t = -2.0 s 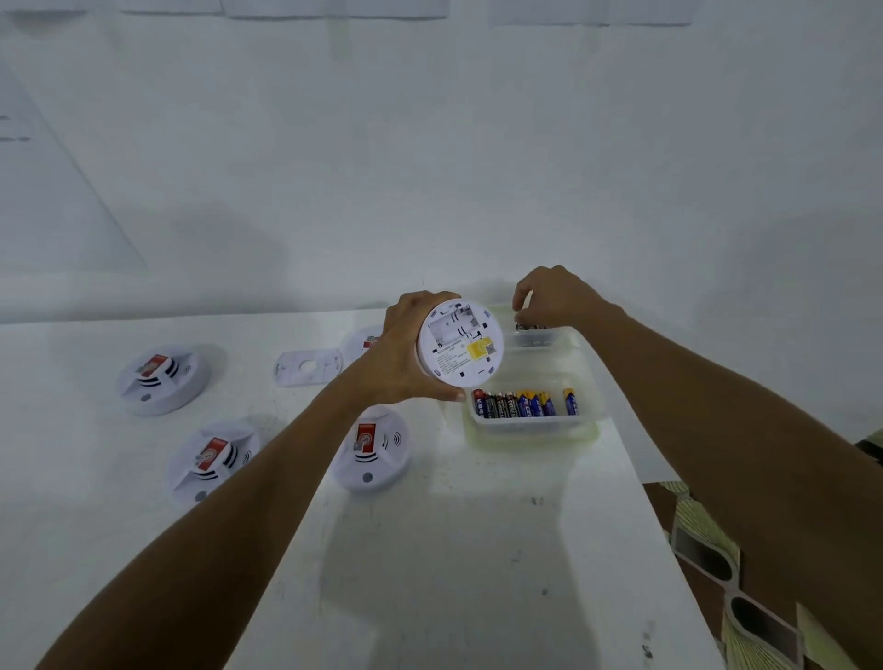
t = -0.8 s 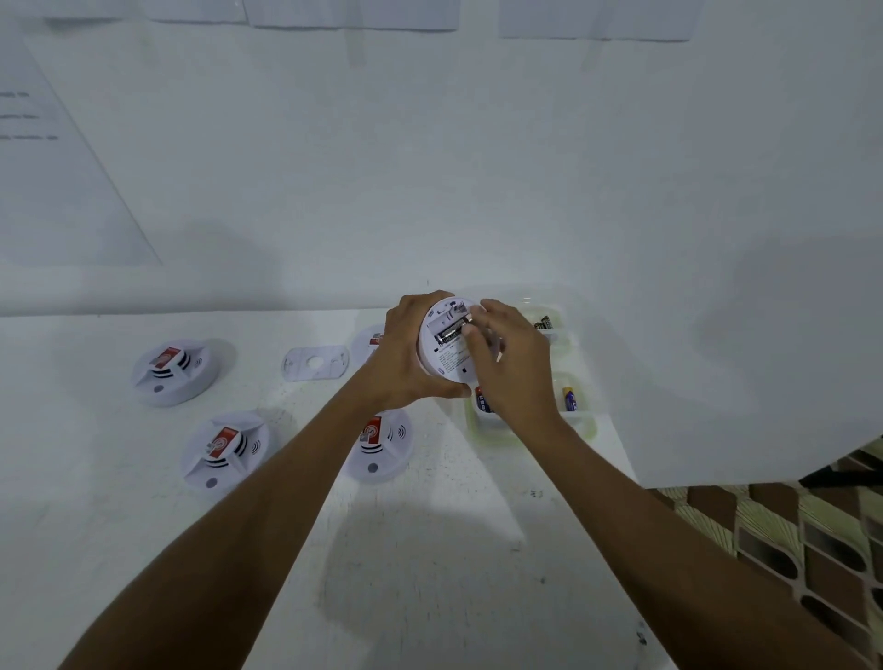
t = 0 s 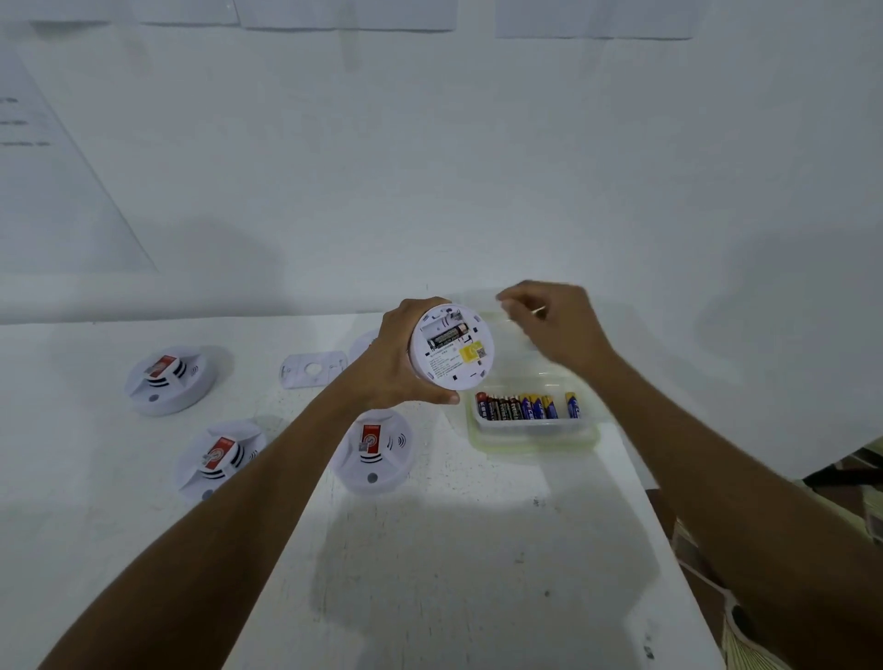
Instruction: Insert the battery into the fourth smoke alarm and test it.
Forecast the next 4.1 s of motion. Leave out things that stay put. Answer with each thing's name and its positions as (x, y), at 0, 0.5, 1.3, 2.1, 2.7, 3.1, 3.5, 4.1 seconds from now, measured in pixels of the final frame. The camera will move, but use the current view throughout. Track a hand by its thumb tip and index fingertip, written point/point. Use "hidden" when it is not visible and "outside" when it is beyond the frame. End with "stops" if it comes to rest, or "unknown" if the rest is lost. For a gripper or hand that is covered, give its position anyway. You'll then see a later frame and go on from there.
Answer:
white round smoke alarm: (451, 347) (446, 338) (459, 360) (424, 378) (267, 371) (179, 367) (170, 365) (236, 362)
white mounting plate: (313, 369) (313, 369) (313, 369) (313, 369) (308, 370) (304, 371) (298, 371) (268, 357)
black AA battery: (447, 337) (442, 328) (452, 350) (419, 368) (265, 358) (177, 354) (167, 352) hidden
black AA battery: hidden hidden (453, 335) (414, 354) (263, 344) (176, 341) (165, 340) hidden
left hand: (463, 398)/(451, 305) (458, 389)/(445, 297) (477, 409)/(466, 320) (436, 437)/(433, 326) (263, 430)/(259, 332) (183, 423)/(187, 326) (175, 421)/(181, 327) (262, 407)/(240, 330)
right hand: (509, 305)/(499, 303) (521, 333)/(521, 322) (452, 333)/(452, 325) (423, 347)/(439, 300) (278, 330)/(295, 317) (305, 394)/(296, 353) (296, 369)/(280, 332) (274, 340)/(270, 328)

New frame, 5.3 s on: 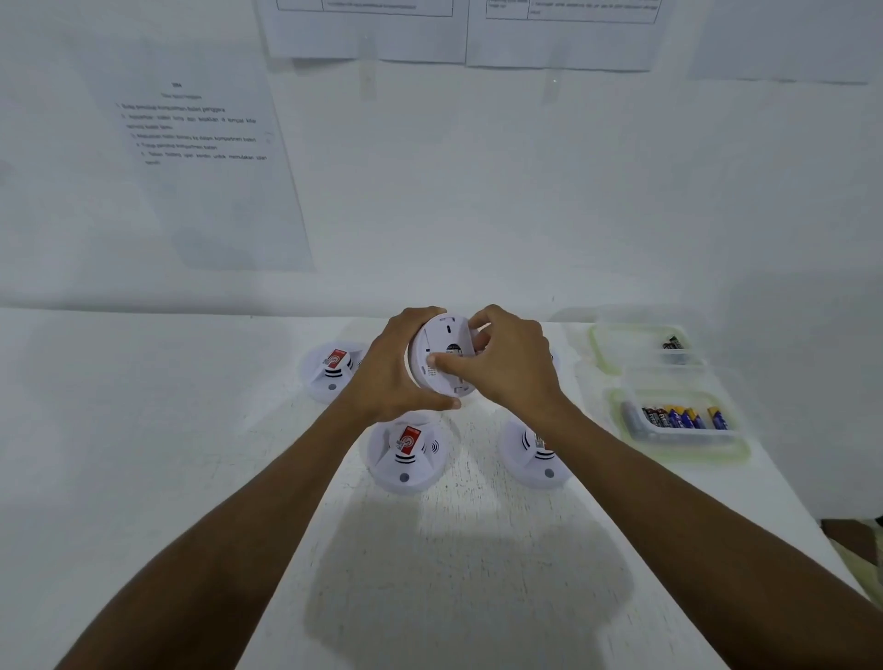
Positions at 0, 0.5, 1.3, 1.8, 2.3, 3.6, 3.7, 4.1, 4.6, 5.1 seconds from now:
white round smoke alarm: (441, 355) (442, 360) (451, 359) (453, 355) (452, 355) (447, 341) (447, 337) (449, 336) (458, 334) (452, 346)
white mounting plate: (451, 351) (450, 356) (461, 355) (463, 352) (462, 350) (459, 337) (460, 334) (464, 333) hidden hidden
left hand: (459, 400)/(444, 313) (474, 392)/(451, 328) (474, 399)/(458, 322) (474, 398)/(457, 313) (485, 379)/(449, 332) (475, 375)/(440, 309) (473, 375)/(443, 305) (483, 374)/(451, 298) (452, 333)/(433, 301) (443, 353)/(427, 310)
right hand: (431, 352)/(468, 321) (432, 342)/(469, 338) (445, 328)/(473, 326) (449, 332)/(476, 323) (436, 340)/(479, 321) (454, 311)/(474, 316) (463, 310)/(476, 318) (438, 328)/(454, 314) (482, 324)/(477, 316) (456, 366)/(473, 318)

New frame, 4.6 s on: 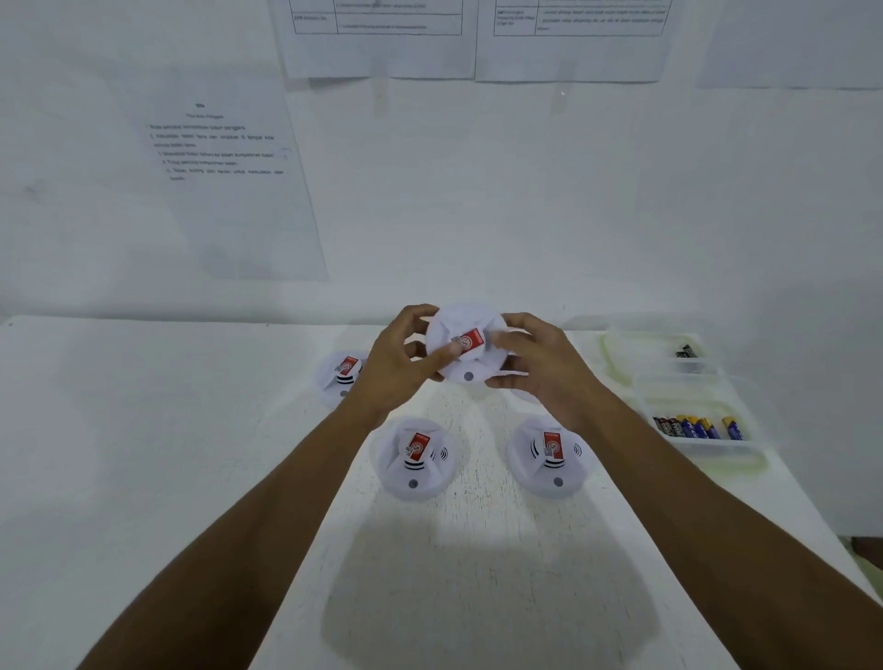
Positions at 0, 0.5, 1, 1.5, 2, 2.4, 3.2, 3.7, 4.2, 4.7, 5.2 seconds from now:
white round smoke alarm: (466, 343) (461, 354) (468, 361) (467, 366) (460, 394) (459, 411) (461, 413) (467, 400) (464, 383) (452, 372) (446, 370)
left hand: (460, 341)/(442, 310) (451, 361)/(436, 319) (456, 371)/(445, 328) (454, 376)/(443, 333) (444, 400)/(440, 359) (441, 417)/(441, 379) (450, 415)/(446, 378) (455, 410)/(449, 365) (453, 400)/(449, 355) (440, 384)/(433, 349) (436, 382)/(431, 350)
right hand: (490, 333)/(486, 324) (464, 374)/(482, 326) (469, 383)/(491, 335) (467, 388)/(489, 339) (475, 404)/(480, 367) (479, 416)/(478, 384) (484, 417)/(484, 386) (485, 410)/(486, 375) (477, 397)/(482, 357) (460, 389)/(465, 354) (457, 387)/(459, 352)

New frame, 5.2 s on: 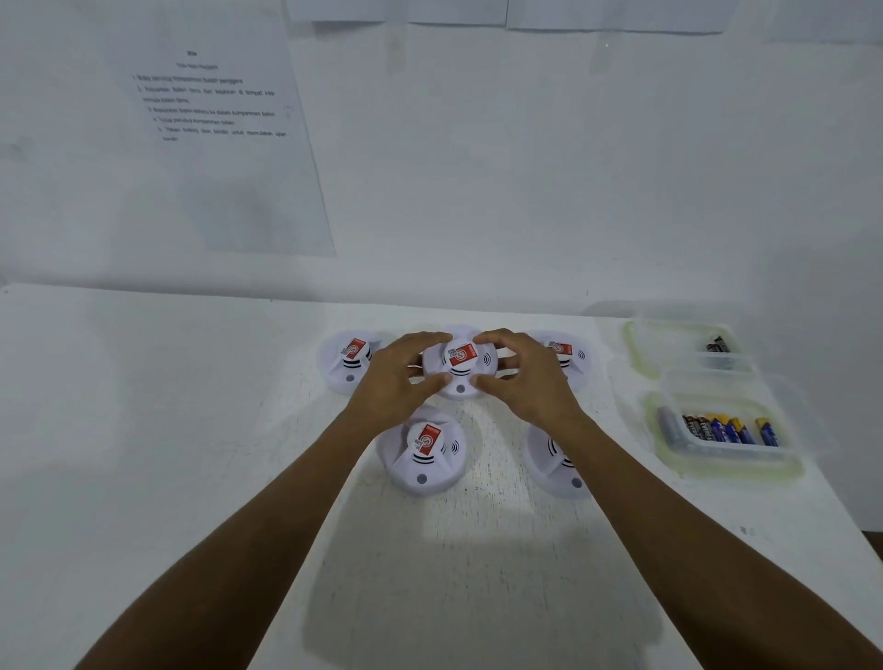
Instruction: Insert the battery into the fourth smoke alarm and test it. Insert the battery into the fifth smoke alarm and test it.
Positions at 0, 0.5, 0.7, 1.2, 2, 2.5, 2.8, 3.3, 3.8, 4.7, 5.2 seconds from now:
white round smoke alarm: (461, 361) (458, 360) (460, 360) (438, 354) stops
white round smoke alarm: (561, 356) (561, 356) (562, 358) (562, 362) (562, 353) (569, 375) (564, 375) (564, 374) (567, 374) (509, 361) (538, 362)
white mounting plate: hidden hidden hidden hidden (568, 354) (577, 378) (574, 376) (574, 373) (577, 373) (577, 373) (602, 379)
blue and yellow AA battery: hidden hidden hidden hidden hidden hidden hidden hidden hidden (513, 339) (545, 338)
blue and yellow AA battery: hidden hidden hidden hidden hidden hidden hidden hidden hidden (507, 349) (538, 348)
left hand: (449, 372)/(444, 337) (447, 356)/(444, 333) (460, 356)/(455, 325) (556, 386)/(545, 340) (573, 404)/(532, 301) (585, 442)/(560, 324) (582, 431)/(556, 329) (588, 424)/(558, 328) (592, 423)/(566, 337) (530, 414)/(504, 325) (556, 410)/(534, 323)
right hand: (471, 378)/(475, 340) (467, 365)/(468, 346) (512, 345)/(507, 330) (592, 382)/(575, 356) (598, 367)/(597, 324) (596, 385)/(607, 350) (567, 372)/(585, 343) (538, 382)/(584, 337) (547, 391)/(577, 333) (586, 370)/(569, 345) (564, 328)/(565, 301)

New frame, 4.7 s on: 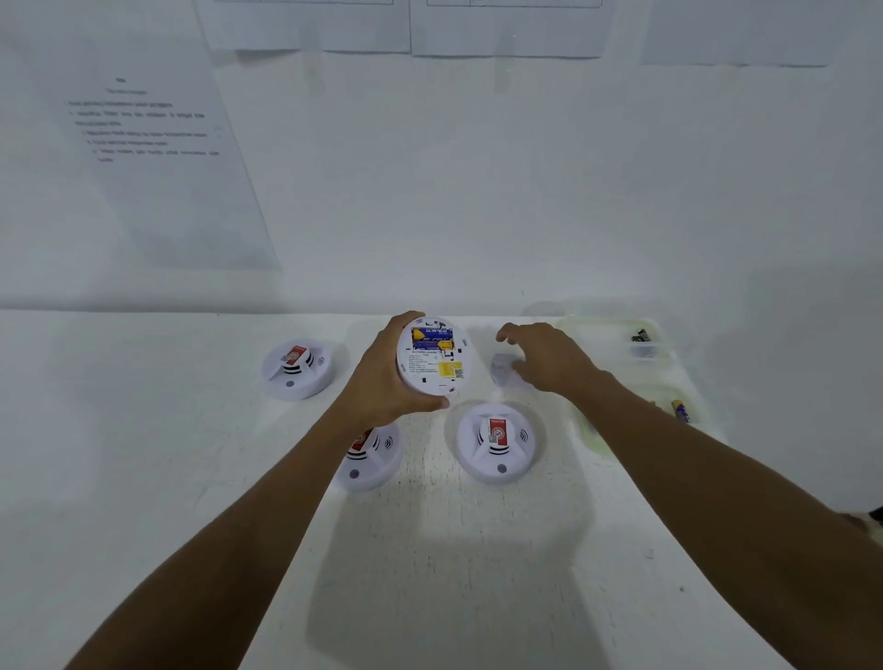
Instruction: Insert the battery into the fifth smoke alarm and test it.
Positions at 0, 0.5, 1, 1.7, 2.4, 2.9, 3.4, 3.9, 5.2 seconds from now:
white round smoke alarm: (433, 356) (459, 355) (475, 353) (471, 352) (556, 365) (585, 378) (581, 370) (575, 363) (586, 339)
white mounting plate: (506, 367) (528, 371) stops
blue and yellow AA battery: (432, 334) (459, 331) (465, 329) (474, 326) (661, 390) (670, 412) stops
blue and yellow AA battery: (432, 345) (459, 342) (461, 341) (463, 338) (553, 351) (579, 364) (579, 356) (580, 347) (657, 404)
left hand: (454, 404)/(429, 323) (477, 399)/(455, 320) (483, 391)/(460, 307) (502, 386)/(475, 320) (575, 419)/(543, 324) (607, 430)/(576, 339) (609, 414)/(573, 330) (604, 407)/(566, 324) (599, 390)/(574, 299)
right hand: (517, 364)/(502, 342) (482, 323)/(484, 299) (455, 318)/(481, 283) (464, 331)/(466, 307) (659, 369)/(660, 369) (680, 365)/(668, 368) (618, 356)/(600, 352) (606, 340)/(611, 345) (657, 319)/(640, 320)

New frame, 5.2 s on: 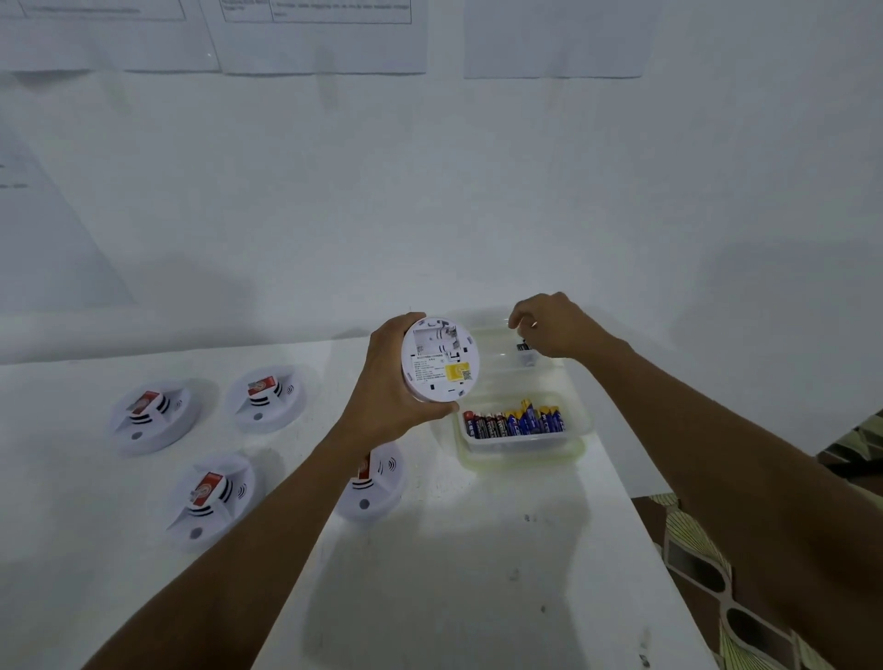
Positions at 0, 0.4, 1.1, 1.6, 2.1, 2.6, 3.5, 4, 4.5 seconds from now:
white round smoke alarm: (440, 359) (430, 352) (416, 351) (425, 352) (408, 355) (390, 355) (400, 367) (351, 383) (331, 392)
black AA battery: hidden hidden (482, 338) (421, 337) (406, 343) (388, 343) (397, 356) (349, 371) (328, 382)
black AA battery: hidden hidden (461, 353) (461, 353) (461, 353) (461, 353) (409, 328) (348, 356) (330, 369)
left hand: (459, 410)/(425, 319) (448, 400)/(416, 317) (438, 394)/(401, 318) (452, 400)/(410, 316) (437, 396)/(401, 318) (412, 398)/(376, 320) (431, 409)/(405, 331) (376, 412)/(349, 345) (355, 429)/(329, 352)
right hand: (529, 327)/(515, 329) (526, 333)/(511, 330) (484, 333)/(485, 325) (442, 328)/(453, 329) (431, 354)/(423, 342) (469, 354)/(472, 345) (419, 318)/(420, 314) (340, 340)/(364, 324) (314, 365)/(339, 355)

